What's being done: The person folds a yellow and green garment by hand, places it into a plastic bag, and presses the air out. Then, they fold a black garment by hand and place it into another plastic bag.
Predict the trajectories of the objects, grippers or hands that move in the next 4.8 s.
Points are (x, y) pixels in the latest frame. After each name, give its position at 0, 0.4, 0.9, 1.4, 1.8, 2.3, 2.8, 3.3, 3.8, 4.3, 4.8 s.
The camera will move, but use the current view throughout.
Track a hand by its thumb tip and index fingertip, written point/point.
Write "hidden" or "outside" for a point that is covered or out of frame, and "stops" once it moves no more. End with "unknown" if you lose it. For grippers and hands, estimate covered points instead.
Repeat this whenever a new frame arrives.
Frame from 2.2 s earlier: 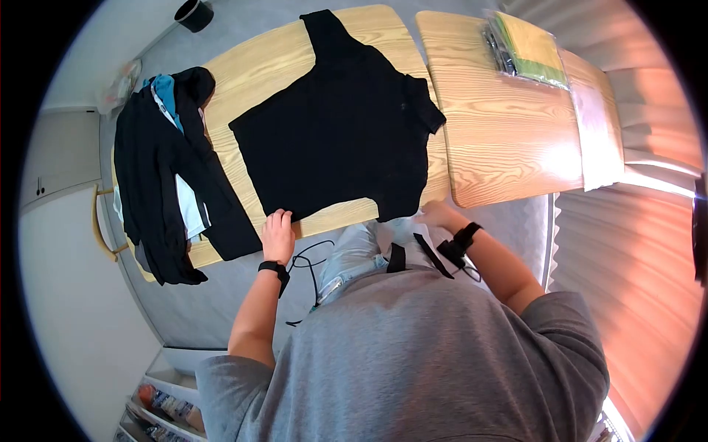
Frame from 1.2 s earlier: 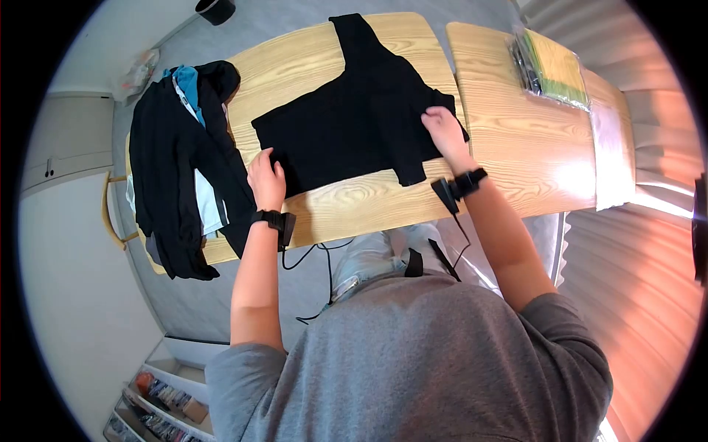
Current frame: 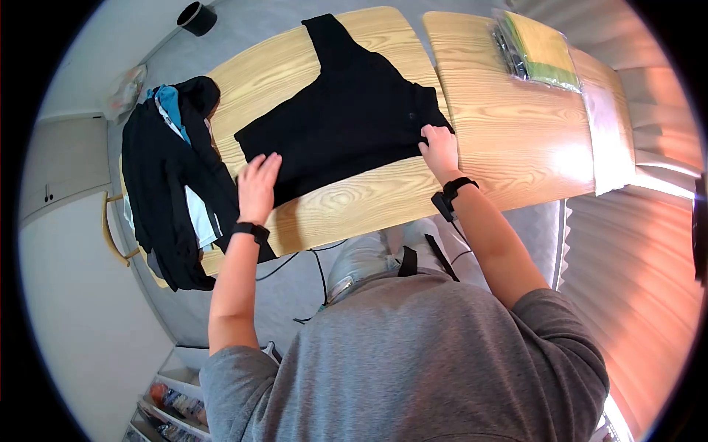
black turtleneck top: (343, 128) (335, 133) (332, 132) (345, 158) (339, 160) (343, 160) (345, 177) (355, 176) (361, 173) (355, 174) (355, 176)
left hand: (269, 175)/(280, 153) (267, 191)/(277, 165) (288, 188)/(284, 162) (307, 207)/(296, 185) (262, 196)/(254, 177) (264, 157)/(264, 146) (274, 201)/(282, 192) (275, 201)/(282, 193) (318, 195)/(338, 160) (358, 237)/(359, 231) (387, 264)/(388, 261)
right hand: (421, 141)/(423, 133) (421, 144)/(421, 135) (388, 146)/(386, 128) (385, 174)/(390, 152) (384, 113)/(392, 99) (352, 58)/(359, 57) (408, 146)/(419, 149) (423, 103)/(415, 105) (384, 200)/(358, 190) (426, 127)/(416, 105) (427, 127)/(410, 110)

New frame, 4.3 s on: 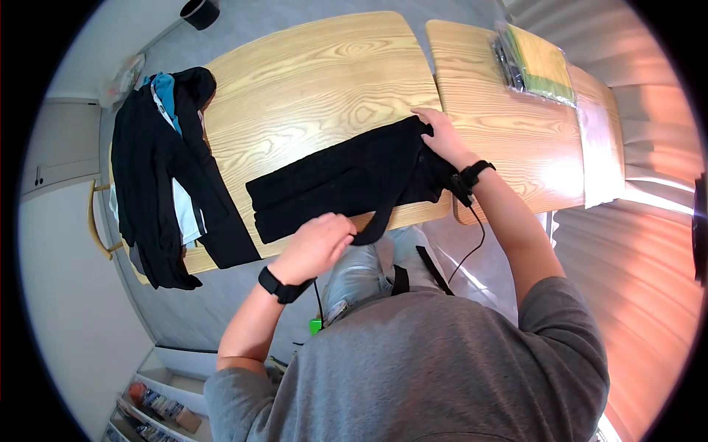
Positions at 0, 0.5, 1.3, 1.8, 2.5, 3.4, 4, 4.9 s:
black turtleneck top: (348, 175) (349, 176) (347, 180) (344, 181) (347, 181) (335, 191) (377, 175) (381, 172)
left hand: (350, 239)/(351, 232) (381, 267)/(381, 264) (255, 199)/(253, 189) (251, 187)/(241, 178) (314, 199)/(311, 176) (260, 209)/(259, 207) (370, 168)/(348, 160) (368, 208)/(377, 182)
right hand: (423, 132)/(414, 109) (422, 132)/(407, 115) (411, 132)/(412, 127) (410, 127)/(413, 127) (359, 161)/(366, 134) (335, 196)/(330, 171) (341, 207)/(329, 192) (356, 194)/(346, 178)

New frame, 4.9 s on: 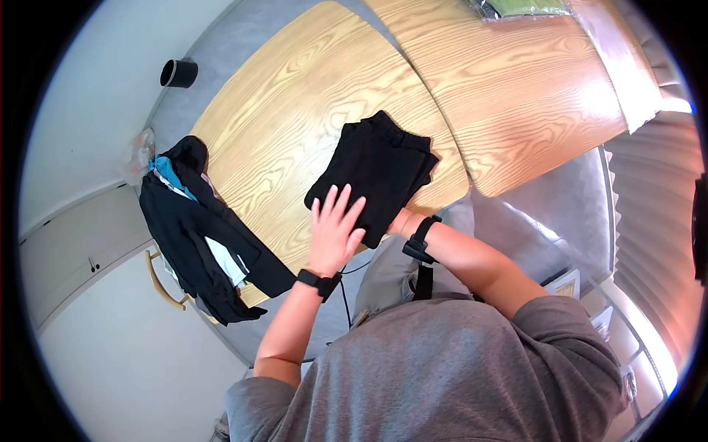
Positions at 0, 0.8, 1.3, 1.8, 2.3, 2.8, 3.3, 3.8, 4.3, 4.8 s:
clear plastic bag: (617, 61) (617, 61) (617, 61) (617, 61) (617, 61) (617, 61) (621, 57) (613, 54) (333, 101) (277, 120)
left hand: (362, 222)/(362, 193) (377, 215)/(370, 182) (377, 214)/(364, 175) (383, 216)/(364, 175) (383, 214)/(363, 172) (377, 219)/(355, 175) (379, 216)/(356, 173) (381, 212)/(362, 172) (381, 214)/(359, 178) (379, 212)/(358, 184)
right hand: (356, 205)/(342, 192) (405, 157)/(410, 149) (359, 167)/(343, 147) (381, 185)/(367, 160) (595, 102)/(592, 100) (615, 93)/(617, 93) (618, 83)/(619, 89) (604, 59)/(597, 60) (273, 156)/(287, 154) (246, 183)/(259, 179)

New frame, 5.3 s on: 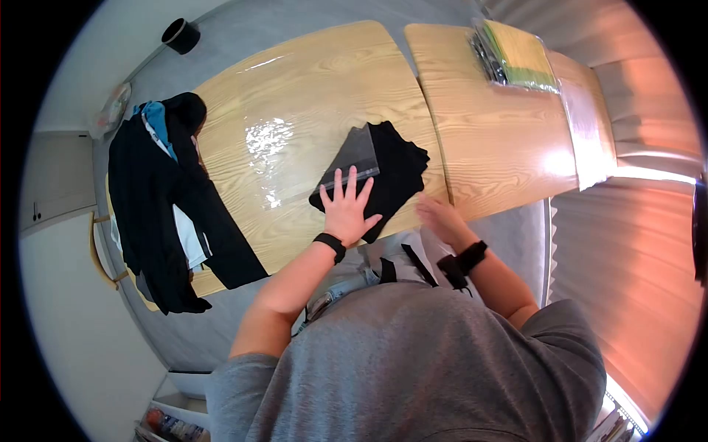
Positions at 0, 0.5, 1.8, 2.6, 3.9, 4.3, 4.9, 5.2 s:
black turtleneck top: (371, 175) (378, 175) (445, 191) (393, 199) (374, 193) (378, 167) (357, 155) (348, 155)
left hand: (377, 215)/(371, 177) (385, 217)/(378, 180) (338, 204)/(341, 180) (334, 186)/(346, 156) (325, 197)/(327, 168) (327, 202)/(331, 172) (327, 201)/(337, 173) (377, 239)/(388, 222)
right hand: (421, 190)/(418, 194) (402, 180)/(401, 164) (487, 203)/(471, 184) (428, 200)/(412, 191) (401, 179)/(388, 174) (404, 159)/(391, 153) (385, 158)/(384, 148) (373, 156)/(365, 158)

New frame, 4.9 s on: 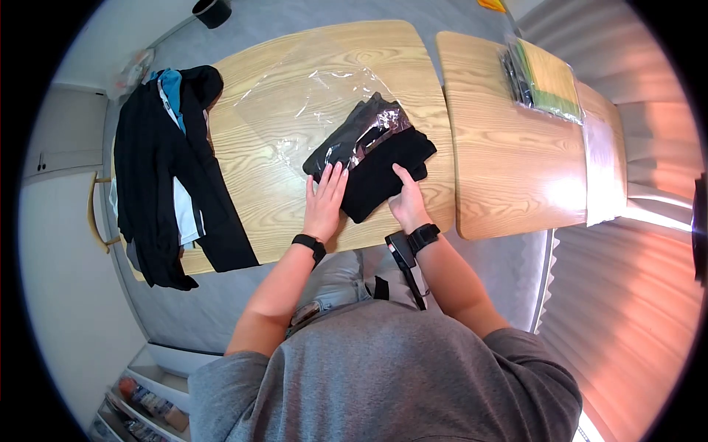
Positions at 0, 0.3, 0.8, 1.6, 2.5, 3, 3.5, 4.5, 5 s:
black turtleneck top: (370, 155) (360, 153) (340, 138) (335, 133) (343, 135) (345, 137) (330, 118) (308, 92) (304, 89)
clear plastic bag: (326, 113) (327, 111) (316, 108) (310, 103) (322, 100) (322, 103) (323, 104) (322, 116) (322, 120)
left hand: (331, 197)/(345, 170) (376, 245)/(391, 230) (376, 209)/(364, 183) (373, 210)/(365, 182) (375, 212)/(366, 182) (374, 211)/(366, 181) (370, 214)/(363, 190) (359, 227)/(346, 203) (368, 220)/(357, 196)
right hand: (397, 162)/(398, 152) (386, 158)/(376, 159) (361, 146)/(345, 150) (350, 128)/(340, 130) (396, 124)/(387, 124) (411, 142)/(416, 143) (353, 137)/(358, 145) (309, 123)/(316, 132) (318, 83)/(327, 66)

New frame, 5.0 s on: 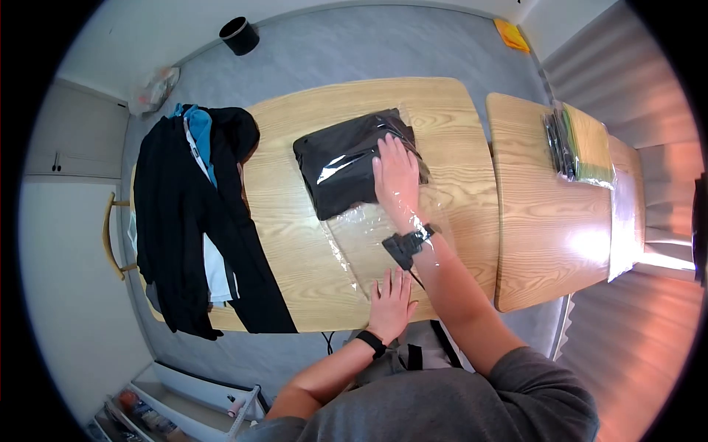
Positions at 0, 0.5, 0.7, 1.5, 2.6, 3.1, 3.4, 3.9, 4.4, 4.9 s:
black turtleneck top: (357, 161) (356, 161) (355, 161) (361, 163) (363, 173) (367, 177) (367, 178) (368, 181) (376, 191) (390, 212)
clear plastic bag: (374, 196) (369, 192) (368, 192) (374, 194) (376, 205) (377, 208) (377, 208) (380, 217) (384, 223) (394, 247)
left hand: (415, 300)/(405, 276) (412, 302)/(407, 273) (412, 303)/(407, 274) (412, 308)/(411, 288) (407, 312)/(407, 296) (406, 311)/(409, 290) (406, 311)/(408, 291) (331, 265)/(318, 253) (334, 226)/(335, 232) (336, 251)/(331, 242)
right hand: (376, 157)/(385, 138) (373, 137)/(399, 127) (374, 138)/(398, 131) (374, 210)/(394, 181) (355, 214)/(370, 181) (397, 201)/(399, 184) (372, 200)/(382, 171) (457, 230)/(455, 238) (427, 200)/(427, 203) (462, 254)/(462, 249)

